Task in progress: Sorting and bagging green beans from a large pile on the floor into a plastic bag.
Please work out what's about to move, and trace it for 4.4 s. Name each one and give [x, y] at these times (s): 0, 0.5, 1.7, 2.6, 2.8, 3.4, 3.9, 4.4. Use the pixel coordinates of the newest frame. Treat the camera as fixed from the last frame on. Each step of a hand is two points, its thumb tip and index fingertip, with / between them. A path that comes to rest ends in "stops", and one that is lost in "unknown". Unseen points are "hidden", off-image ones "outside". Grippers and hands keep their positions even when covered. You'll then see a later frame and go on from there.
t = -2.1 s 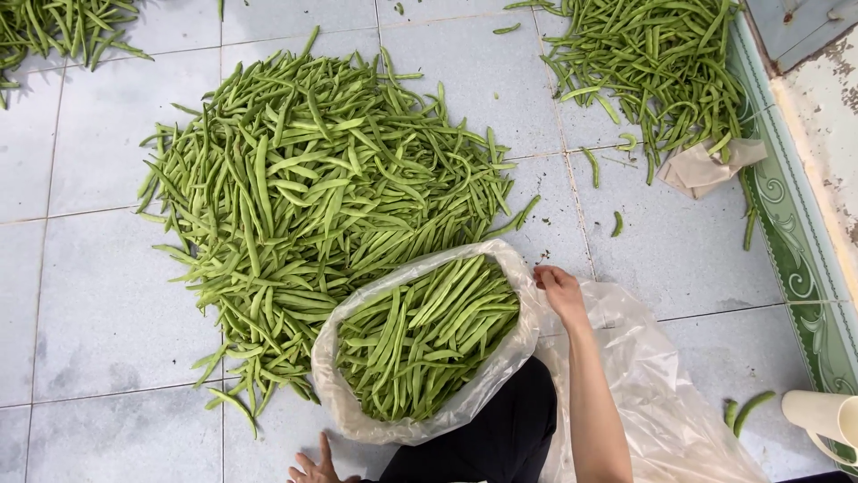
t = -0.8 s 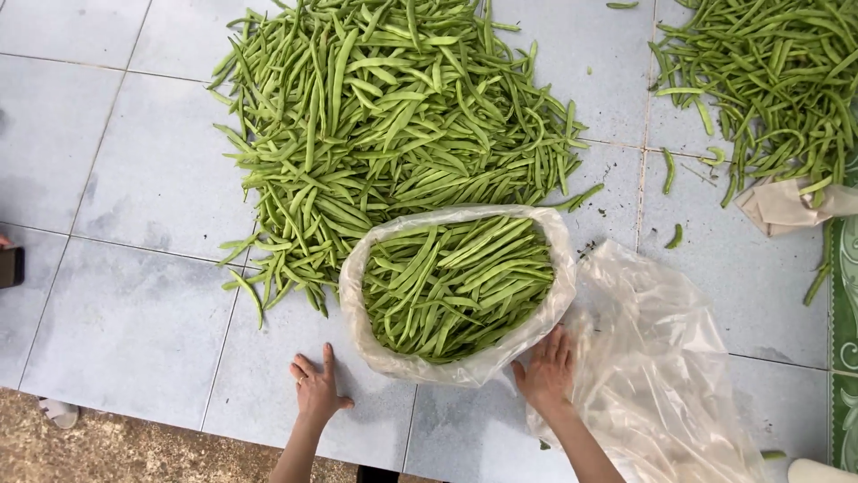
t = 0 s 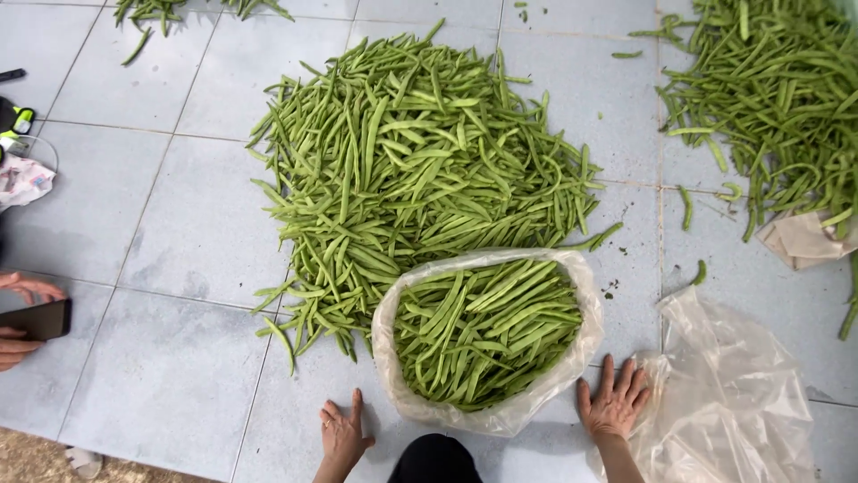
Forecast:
clear plastic bag of green beans: [487, 339] [487, 339] [482, 329] [468, 324] stops
left hand: [373, 439]/[359, 386] [357, 374]/[366, 397] [386, 356]/[380, 374] [322, 306]/[326, 300] [319, 305]/[321, 302] [422, 324]/[423, 312] [382, 317]/[383, 312] [327, 265]/[315, 263]
right hand: [583, 383]/[613, 357] [574, 379]/[605, 354] [641, 344]/[637, 333] [448, 225]/[444, 218] [446, 225]/[440, 217] [521, 311]/[486, 302] [514, 228]/[510, 212] [507, 209]/[505, 201]

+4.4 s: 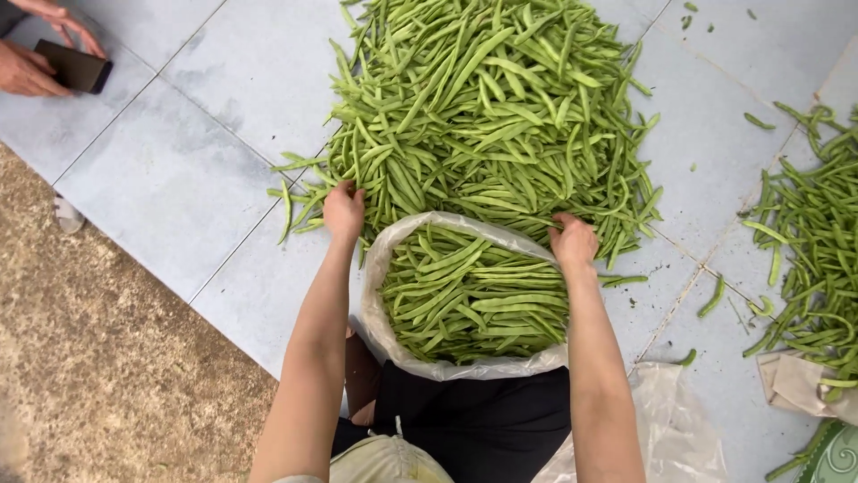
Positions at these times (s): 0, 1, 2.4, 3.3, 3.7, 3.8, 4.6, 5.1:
clear plastic bag of green beans: [466, 295] [466, 295] [466, 295] [468, 316] [461, 303] [465, 289] [468, 304] [482, 301]
left hand: [360, 192]/[350, 184] [409, 307]/[418, 301] [399, 293]/[402, 287] [381, 353]/[415, 366] [407, 336]/[422, 347] [412, 334]/[423, 344] [426, 236]/[404, 214] [442, 262]/[441, 264]
right hand: [551, 230]/[553, 221] [566, 308]/[575, 301] [545, 327]/[539, 315] [603, 346]/[595, 346] [604, 351]/[603, 349] [603, 354]/[604, 351] [580, 374]/[603, 369] [565, 94]/[593, 65]

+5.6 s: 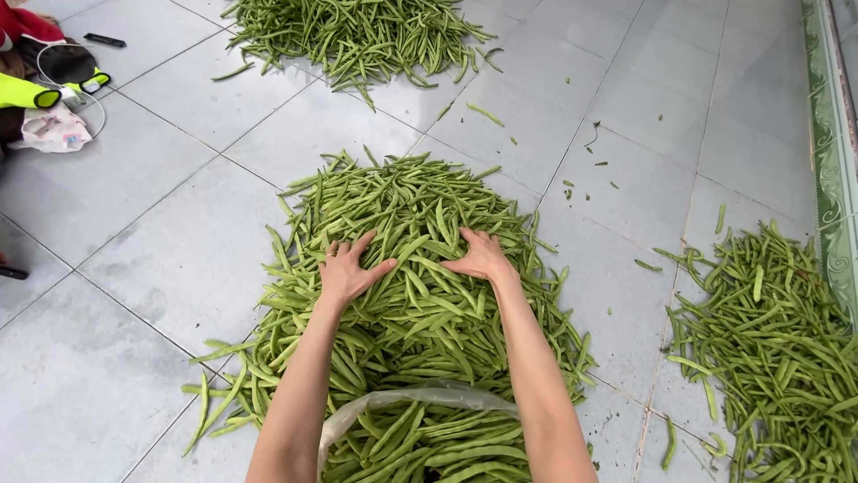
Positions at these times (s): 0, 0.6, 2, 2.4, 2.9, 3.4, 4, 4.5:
flat green bean pod: hidden hidden hidden [439, 363] [464, 383] [506, 453] hidden hidden
flat green bean pod: hidden hidden hidden hidden [408, 318] [404, 452] hidden hidden
left hand: [397, 264]/[373, 237] [401, 325]/[378, 287] outside [384, 456]/[384, 453] [416, 341]/[412, 347] outside/[383, 474] [388, 471]/[393, 463] [444, 382]/[441, 370]
right hand: [436, 268]/[457, 232] [433, 316]/[455, 257] [494, 476]/[485, 459] [462, 385]/[465, 370] [491, 393]/[486, 380] [551, 465]/[548, 456] [516, 421]/[512, 413] [509, 374]/[506, 364]

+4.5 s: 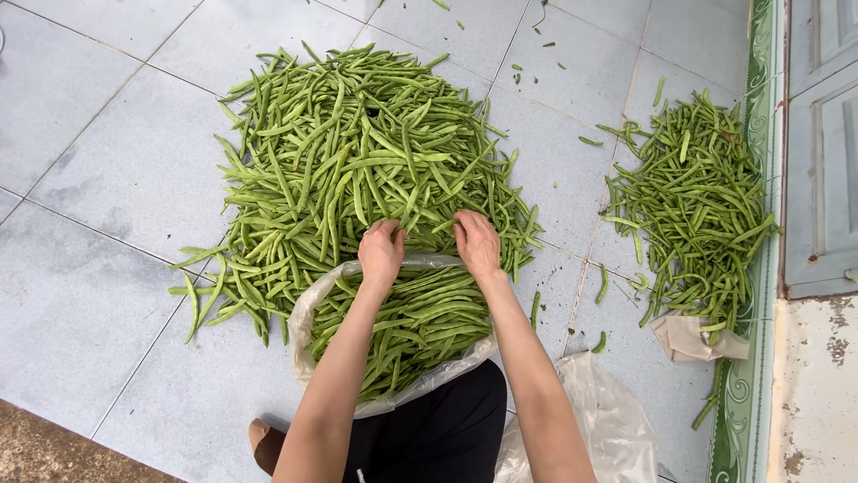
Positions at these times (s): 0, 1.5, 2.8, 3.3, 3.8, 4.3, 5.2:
left hand: [401, 235]/[397, 227] [371, 255]/[370, 248] [283, 336]/[258, 326] [270, 306]/[273, 303] [297, 297]/[287, 280] [352, 234]/[333, 235] [390, 337]/[398, 319]
right hand: [457, 226]/[454, 218] [464, 250]/[460, 238] [481, 297]/[488, 276] [519, 291]/[509, 283] [501, 301]/[495, 292] [456, 220]/[460, 215] [481, 307]/[477, 307]

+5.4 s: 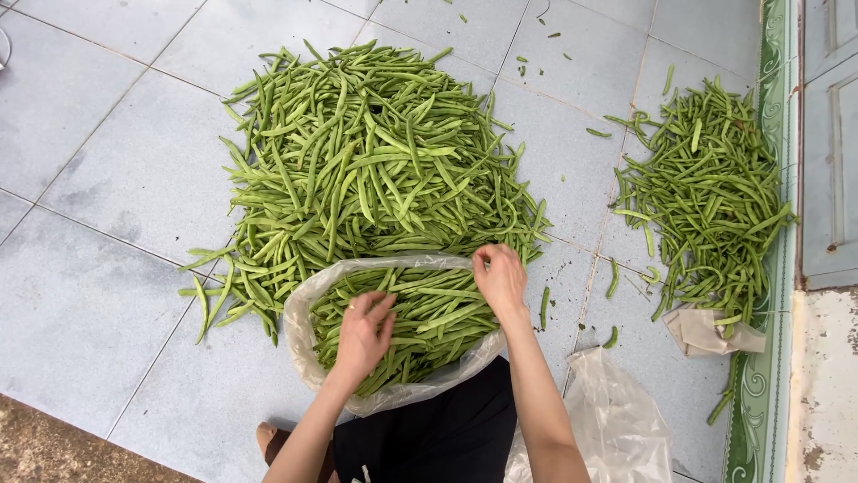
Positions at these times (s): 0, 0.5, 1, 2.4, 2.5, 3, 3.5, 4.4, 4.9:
green bean pod: hidden [334, 191] [353, 234] hidden hidden hidden hidden hidden hidden
curved green bean: hidden [440, 215] [475, 257] hidden hidden hidden hidden hidden hidden
green bean pod: hidden hidden hidden [342, 191] [339, 188] [382, 277] hidden hidden hidden
green bean pod: hidden hidden hidden [448, 195] [453, 192] [452, 270] hidden hidden hidden
left hand: [388, 311]/[392, 294] [340, 217]/[325, 210] [341, 253]/[343, 235] [337, 216]/[333, 209] [337, 214]/[330, 207] [357, 302]/[362, 282] [370, 328]/[369, 317] [318, 207]/[312, 202] [339, 322]/[343, 314]
right hand: [477, 259]/[476, 258] [458, 222]/[456, 215] [506, 275]/[501, 263] [448, 203]/[451, 198] [453, 199]/[453, 198] [466, 275]/[459, 267] [440, 290]/[433, 285] [414, 179]/[417, 184] [485, 238]/[486, 224]

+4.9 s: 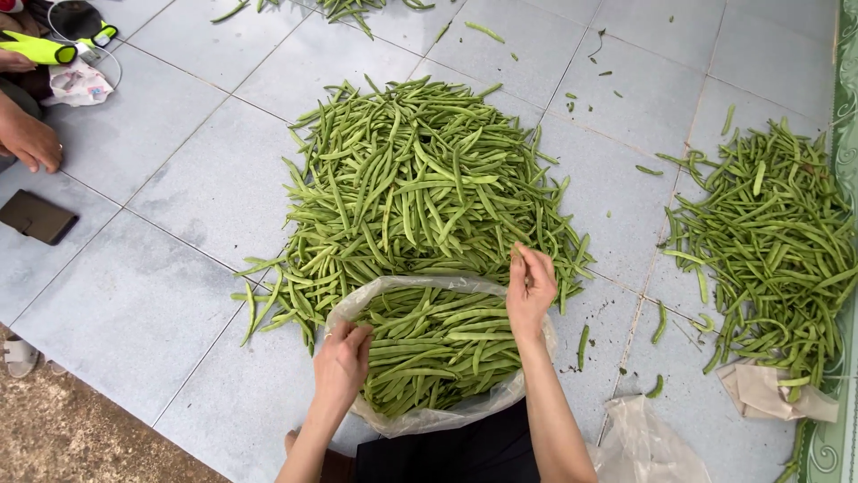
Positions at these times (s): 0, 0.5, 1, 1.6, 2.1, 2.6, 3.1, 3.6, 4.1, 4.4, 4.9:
long pale green bean: hidden hidden hidden hidden [466, 185] [501, 216] hidden hidden hidden hidden hidden
green bean pod: hidden hidden hidden hidden [436, 205] [432, 245] hidden hidden hidden hidden hidden
long pale green bean: hidden hidden hidden hidden hidden hidden hidden [387, 201] [391, 297] [400, 308] hidden
green bean pod: hidden hidden hidden hidden hidden hidden hidden [413, 201] [461, 288] hidden hidden
left hand: [365, 336]/[369, 328] [399, 375]/[396, 359] [446, 430]/[442, 419] [488, 343]/[485, 301] [444, 226]/[439, 213] [416, 259]/[418, 251] [399, 352]/[400, 345] [388, 218]/[386, 219] [362, 317]/[366, 310] [373, 314]/[374, 310] [390, 282]/[393, 280]
right hand: [513, 258]/[514, 244] [479, 324]/[477, 310] [541, 340]/[545, 319] [536, 285]/[528, 279] [473, 197]/[478, 183] [524, 250]/[516, 242] [503, 318]/[502, 323] [421, 221]/[425, 206] [491, 294]/[480, 286] [482, 297]/[470, 295] [448, 317]/[448, 302]

